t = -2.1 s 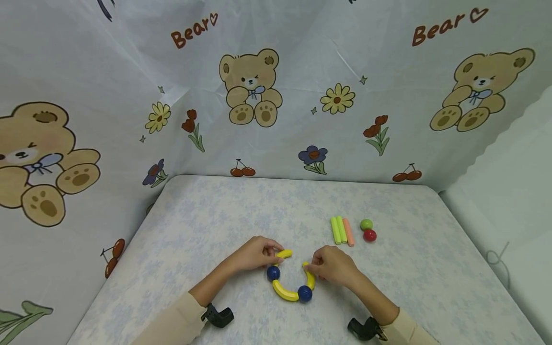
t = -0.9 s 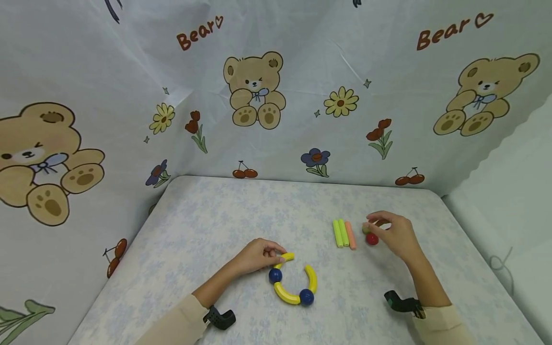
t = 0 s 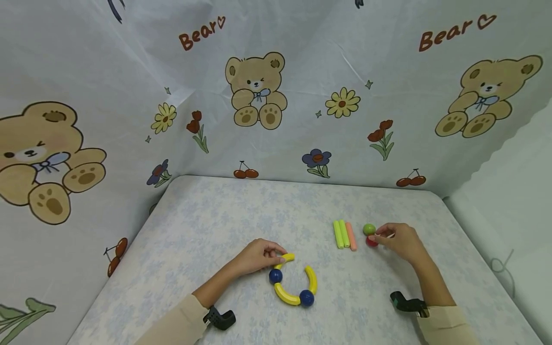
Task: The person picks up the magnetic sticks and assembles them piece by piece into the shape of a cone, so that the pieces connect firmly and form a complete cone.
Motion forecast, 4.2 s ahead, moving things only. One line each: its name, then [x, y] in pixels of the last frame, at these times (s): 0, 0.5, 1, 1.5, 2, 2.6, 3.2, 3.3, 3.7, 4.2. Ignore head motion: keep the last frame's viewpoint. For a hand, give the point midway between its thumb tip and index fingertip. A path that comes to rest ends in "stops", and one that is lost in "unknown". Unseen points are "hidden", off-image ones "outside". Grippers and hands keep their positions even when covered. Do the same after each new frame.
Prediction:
red magnetic ball: [372, 241] [370, 240] [369, 239] [356, 238] [336, 245] [313, 253] [303, 255] stops
right hand: [379, 238] [376, 243] [372, 242] [359, 242] [340, 249] [318, 256] [306, 258] [305, 259] [306, 258] [319, 273]

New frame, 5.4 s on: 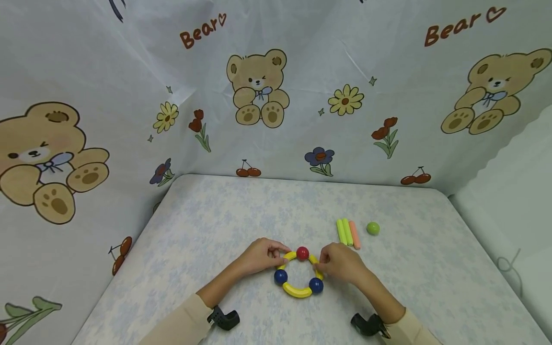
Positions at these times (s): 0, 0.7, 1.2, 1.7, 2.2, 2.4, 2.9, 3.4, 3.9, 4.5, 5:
pink magnetic stick: [354, 235] [354, 235] [354, 235] [354, 235] [353, 233] [352, 233] [352, 233] [353, 232] [350, 225] [332, 230] [322, 232]
right hand: [322, 271] [321, 267] [337, 244] [365, 232] [361, 240] [361, 242] [361, 244] [364, 242] [359, 232] [342, 233] [329, 240]

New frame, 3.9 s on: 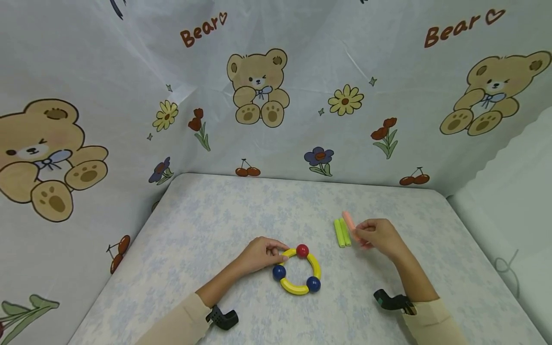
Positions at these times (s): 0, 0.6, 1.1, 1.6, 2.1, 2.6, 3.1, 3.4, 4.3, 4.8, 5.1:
ring of yellow curved sticks and blue balls: [298, 272] [298, 272] [298, 271] [298, 271] [298, 272] [296, 271] [295, 271] [296, 269] [287, 267] stops
red magnetic ball: [303, 251] [303, 251] [303, 251] [303, 251] [303, 251] [302, 252] [304, 254] [308, 256] [305, 272] [307, 277] [306, 278]
pink magnetic stick: [350, 224] [332, 228] [324, 231] [308, 236] [306, 238] [307, 240] [309, 241] [314, 243] [312, 264] [313, 268] [312, 269]
left hand: [293, 256] [292, 257] [292, 256] [292, 256] [292, 256] [291, 254] [289, 257] [285, 254] stops
right hand: [358, 232] [341, 233] [328, 239] [312, 241] [309, 244] [307, 251] [308, 256] [313, 257] [313, 274] [314, 280] [314, 281]

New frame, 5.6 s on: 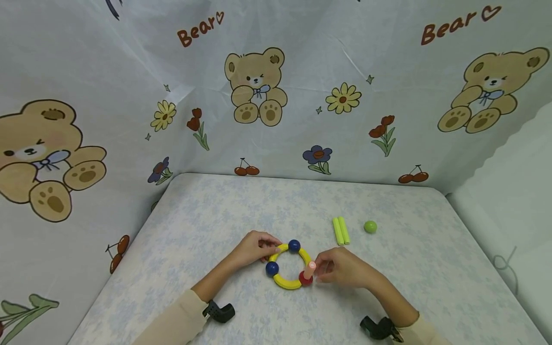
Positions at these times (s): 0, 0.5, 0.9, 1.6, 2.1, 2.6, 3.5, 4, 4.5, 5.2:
lime green magnetic stick: [344, 230] [344, 230] [344, 230] [343, 231] [343, 230] [339, 224] [315, 229] [307, 234] stops
right hand: [319, 278] [344, 235] [350, 229] [351, 231] [350, 234] [346, 230] [318, 235] [311, 240] [309, 243] [307, 251]

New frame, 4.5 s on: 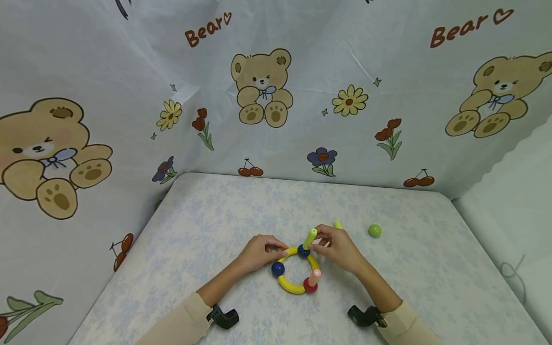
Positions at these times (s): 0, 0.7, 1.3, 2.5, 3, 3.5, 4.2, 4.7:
red magnetic ball: [310, 286] [309, 286] [292, 281] [282, 280] [283, 279] [278, 277] stops
pink magnetic stick: [315, 278] [313, 278] [292, 271] [281, 269] [281, 268] [276, 264] [277, 260] [277, 260]
lime green magnetic stick: [310, 240] [311, 239] [317, 245] [316, 254] [317, 256] [316, 267] stops
left hand: [292, 253] [287, 259] [284, 247] [277, 248] [279, 256] [285, 251] stops
right hand: [312, 245] [311, 253] [317, 256] [316, 265] [318, 267] [320, 275] [326, 274] [347, 232]

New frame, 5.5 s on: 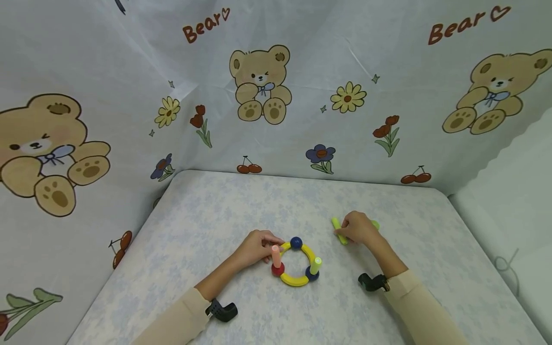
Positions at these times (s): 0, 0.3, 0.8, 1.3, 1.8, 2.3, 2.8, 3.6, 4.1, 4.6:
lime green magnetic stick: [339, 231] [334, 230] [322, 225] [313, 228] [303, 232] stops
right hand: [343, 235] [339, 233] [325, 229] [316, 232] [308, 236] [304, 236] [308, 232] [361, 214] [383, 219] [375, 226]

